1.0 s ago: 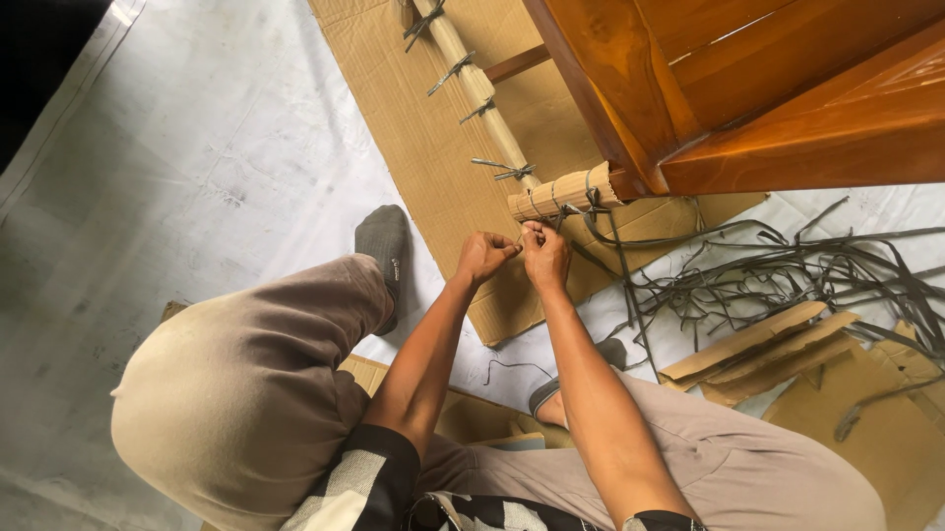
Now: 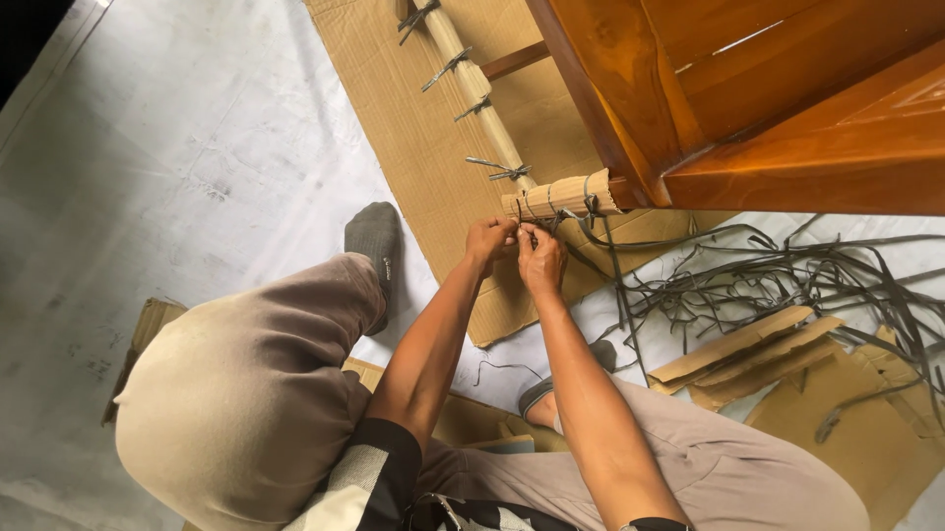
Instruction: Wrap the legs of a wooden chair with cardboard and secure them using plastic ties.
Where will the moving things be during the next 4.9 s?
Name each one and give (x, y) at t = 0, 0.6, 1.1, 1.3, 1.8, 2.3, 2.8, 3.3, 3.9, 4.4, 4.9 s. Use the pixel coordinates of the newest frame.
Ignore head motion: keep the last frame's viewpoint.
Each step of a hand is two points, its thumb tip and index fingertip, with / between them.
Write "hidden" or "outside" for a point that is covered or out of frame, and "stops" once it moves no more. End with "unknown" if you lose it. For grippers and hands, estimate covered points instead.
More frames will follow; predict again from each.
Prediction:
thin black plastic tie: (520, 220) (518, 215) (518, 216) (518, 219) (516, 220) (514, 215) (512, 220) (521, 231) (554, 235) (601, 251) (601, 251)
left hand: (515, 223)/(514, 228) (516, 221)/(517, 232) (515, 223)/(516, 223) (518, 236)/(517, 224) (511, 225)/(510, 221) (507, 219)/(507, 218) (506, 225)/(506, 220) (498, 239)/(500, 231) (504, 208)/(504, 202) (716, 16)/outside outside
right hand: (522, 232)/(521, 229) (523, 225)/(528, 227) (524, 229)/(519, 224) (525, 231)/(521, 226) (522, 237)/(522, 234) (530, 224)/(525, 234) (515, 234)/(517, 235) (515, 249)/(515, 257) (591, 235)/(581, 241) (944, 159)/(901, 152) outside

